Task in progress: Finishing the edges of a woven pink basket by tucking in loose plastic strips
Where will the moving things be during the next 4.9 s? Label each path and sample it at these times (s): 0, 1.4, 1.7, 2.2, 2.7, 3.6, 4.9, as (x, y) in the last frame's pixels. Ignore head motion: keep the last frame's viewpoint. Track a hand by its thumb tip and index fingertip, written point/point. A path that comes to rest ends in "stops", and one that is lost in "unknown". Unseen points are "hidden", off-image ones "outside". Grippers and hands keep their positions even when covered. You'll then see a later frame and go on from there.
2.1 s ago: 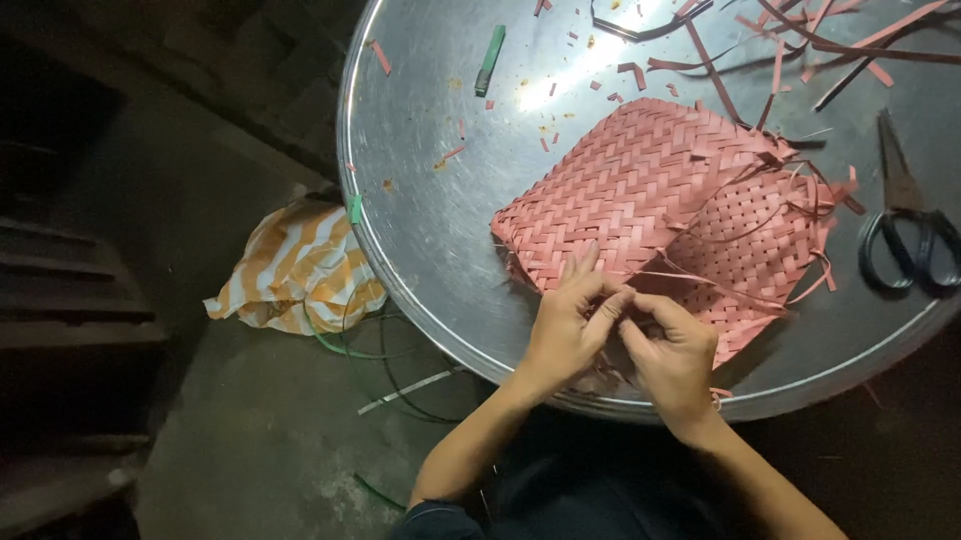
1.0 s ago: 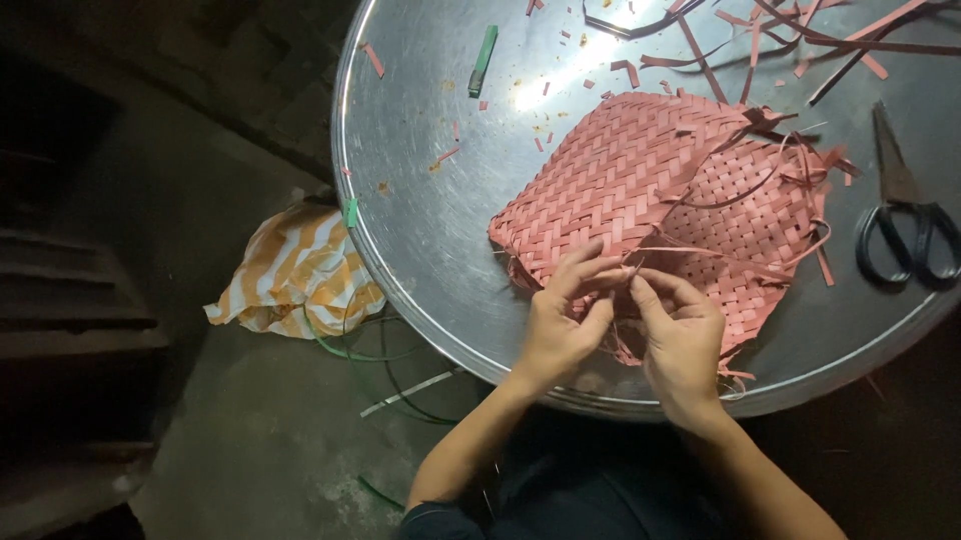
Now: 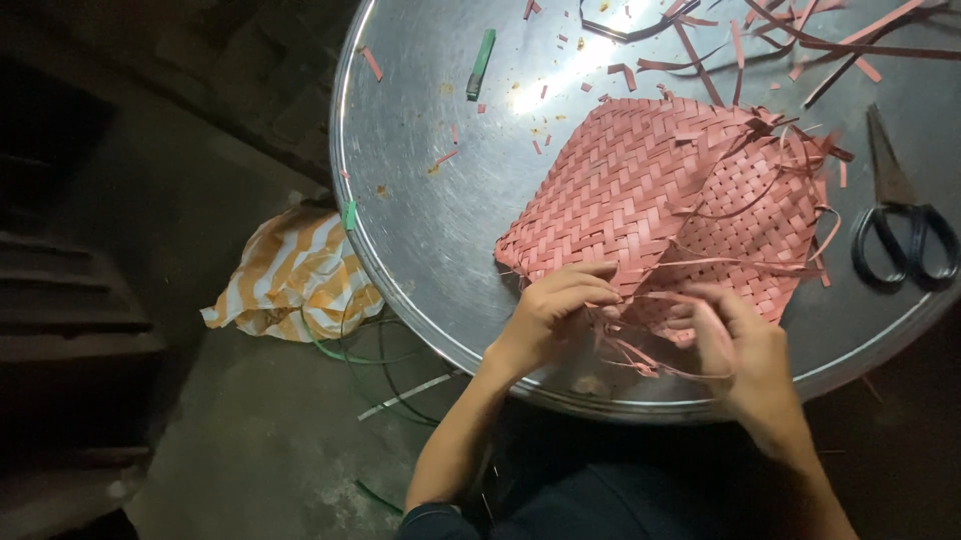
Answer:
left hand: (594, 305)/(616, 302) (635, 318)/(636, 334) (650, 322)/(646, 334) (647, 322)/(658, 312) (640, 328)/(669, 309) (656, 316)/(672, 304) (635, 316)/(648, 300)
right hand: (699, 305)/(677, 292) (649, 344)/(636, 336) (639, 358)/(631, 350) (668, 311)/(673, 311) (666, 320)/(656, 320) (671, 314)/(667, 306) (654, 327)/(668, 301)

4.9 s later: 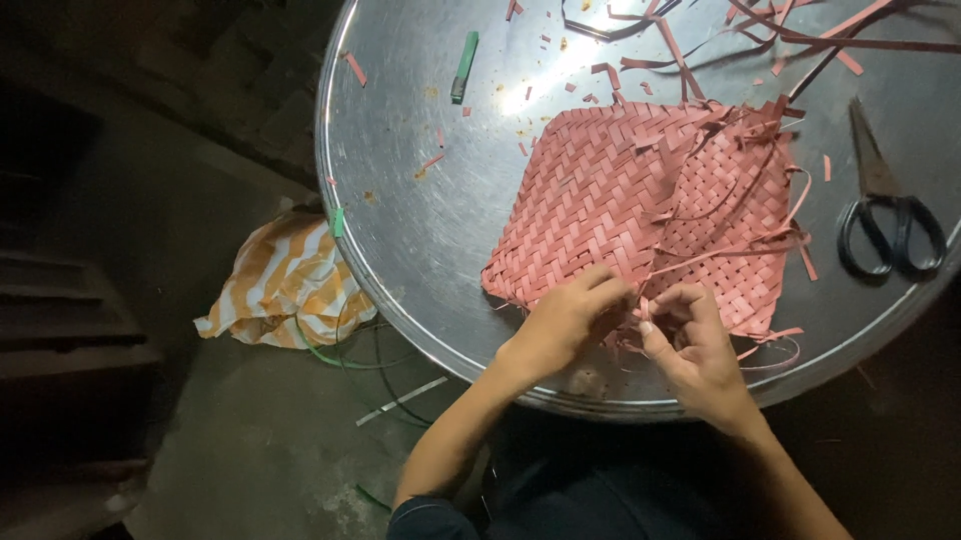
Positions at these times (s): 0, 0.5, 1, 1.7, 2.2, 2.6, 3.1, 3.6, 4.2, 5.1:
pink woven basket: (646, 224) (640, 225) (627, 219) (611, 227) (614, 230) (593, 221) (550, 197) (554, 195) (547, 191) (632, 185)
left hand: (622, 317)/(635, 301) (628, 309)/(608, 312) (584, 312)/(569, 321) (607, 326)/(605, 307) (613, 312)/(613, 301) (590, 303)/(580, 288) (526, 281)/(536, 256) (676, 336)/(674, 332) (613, 294)/(634, 292) (649, 310)/(657, 300)
right hand: (642, 327)/(655, 301) (653, 327)/(646, 346) (672, 310)/(680, 315) (667, 314)/(669, 317) (676, 301)/(690, 307) (718, 285)/(720, 288) (762, 310)/(761, 290) (732, 312)/(727, 310) (731, 336)/(729, 352) (676, 294)/(672, 292)

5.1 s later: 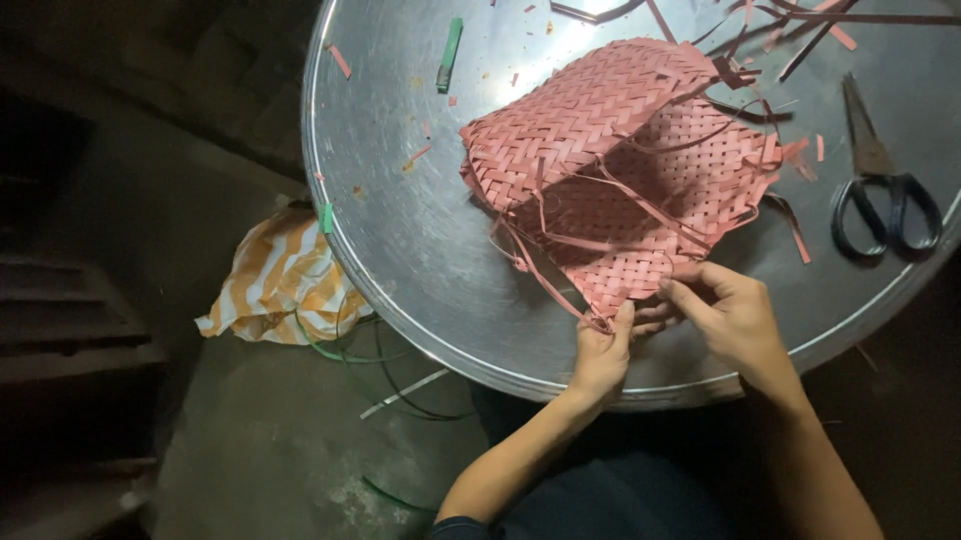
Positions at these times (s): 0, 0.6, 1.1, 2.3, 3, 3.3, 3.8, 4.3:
pink woven basket: (616, 172) (618, 171) (618, 177) (621, 188) (627, 184) (621, 184) (616, 195) (604, 194)
left hand: (636, 300)/(645, 288) (635, 299)/(644, 293) (656, 313)/(654, 309) (633, 314)/(613, 332) (636, 306)/(621, 311) (628, 300)/(620, 303) (615, 318)/(610, 310) (586, 319)/(582, 325)
right hand: (663, 282)/(659, 280) (644, 281)/(645, 286) (644, 294)/(644, 293) (654, 326)/(666, 341) (658, 326)/(658, 328) (650, 324)/(652, 322) (621, 354)/(613, 342) (606, 339)/(584, 328)

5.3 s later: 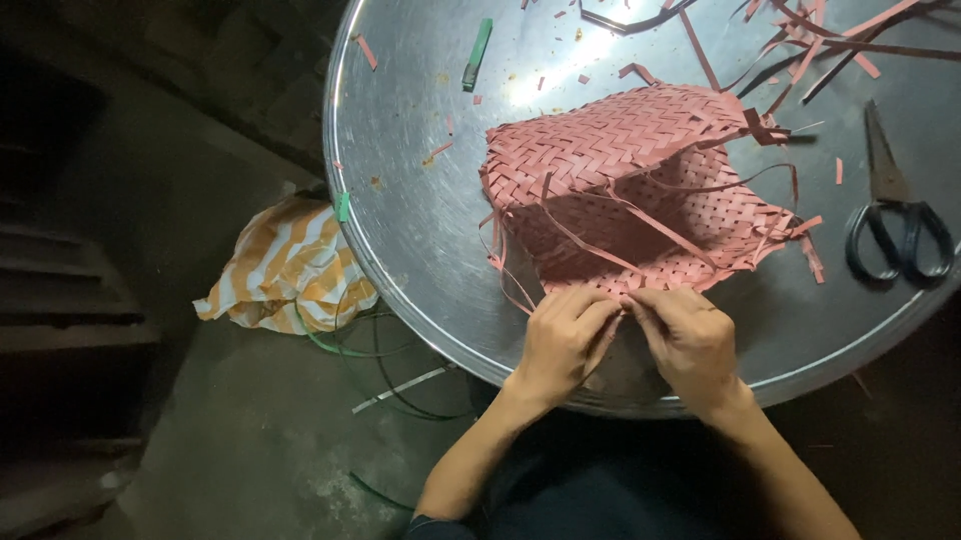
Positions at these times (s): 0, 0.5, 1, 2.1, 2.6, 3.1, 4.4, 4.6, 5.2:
left hand: (618, 313)/(621, 309) (614, 318)/(623, 307) (623, 321)/(617, 318) (626, 339)/(621, 336) (601, 322)/(591, 329) (611, 336)/(605, 345) (646, 311)/(626, 304) (640, 301)/(624, 302) (649, 291)/(628, 303)
right hand: (631, 300)/(631, 298) (638, 319)/(632, 307) (638, 319)/(631, 316) (639, 328)/(626, 332) (641, 322)/(612, 313) (642, 284)/(619, 277) (637, 318)/(621, 329) (630, 320)/(616, 324) (641, 320)/(639, 350)

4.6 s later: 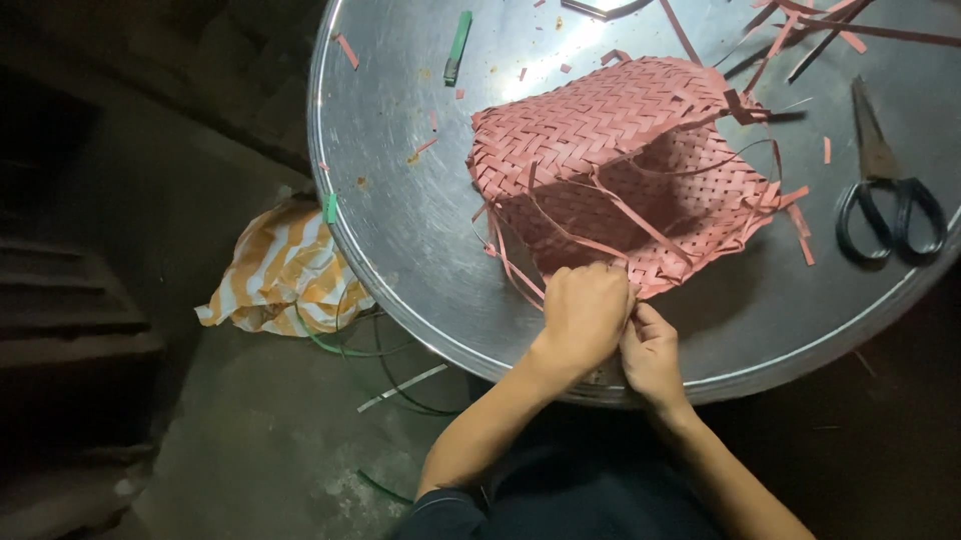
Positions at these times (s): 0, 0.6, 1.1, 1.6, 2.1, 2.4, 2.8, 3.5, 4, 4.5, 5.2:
pink woven basket: (617, 175) (623, 179) (617, 181) (618, 179) (619, 177) (619, 178) (619, 177) (618, 183) (615, 188) (611, 188) (601, 197)
left hand: (630, 289)/(614, 291) (636, 279)/(617, 291) (628, 273)/(622, 275) (634, 277)/(630, 279) (623, 285)/(625, 278) (618, 285)/(621, 281) (616, 325)/(611, 312) (616, 331)/(610, 327) (618, 334)/(611, 330) (601, 324)/(594, 319) (558, 228)/(568, 197)
right hand: (622, 308)/(609, 313) (633, 309)/(633, 338) (634, 299)/(626, 344) (614, 321)/(616, 325) (627, 318)/(620, 326) (635, 317)/(625, 324) (636, 314)/(630, 317) (623, 308)/(627, 308) (617, 306)/(612, 310) (604, 317)/(599, 317) (750, 244)/(824, 174)

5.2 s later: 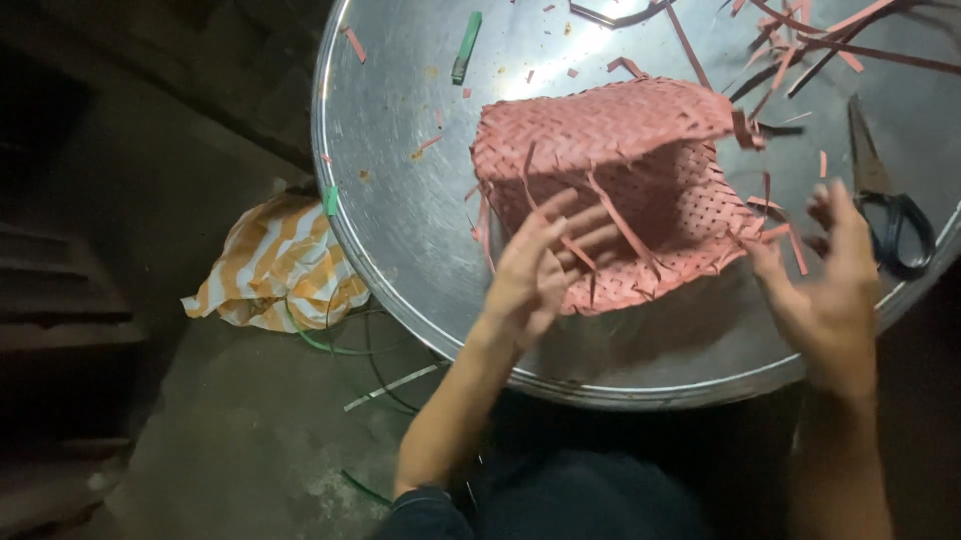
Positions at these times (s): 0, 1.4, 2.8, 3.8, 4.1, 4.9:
pink woven basket: (610, 195) (592, 215) (591, 206) (601, 248) (590, 239) (606, 230)
left hand: (566, 224)/(576, 195) (440, 236)/(423, 212) (566, 314)/(492, 247) (495, 299)/(439, 195) (497, 270)/(448, 181) (550, 245)/(471, 197)
right hand: (754, 247)/(829, 181) (751, 255)/(734, 233) (700, 242)/(739, 221) (691, 329)/(723, 305) (674, 311)/(708, 293) (683, 315)/(690, 316)

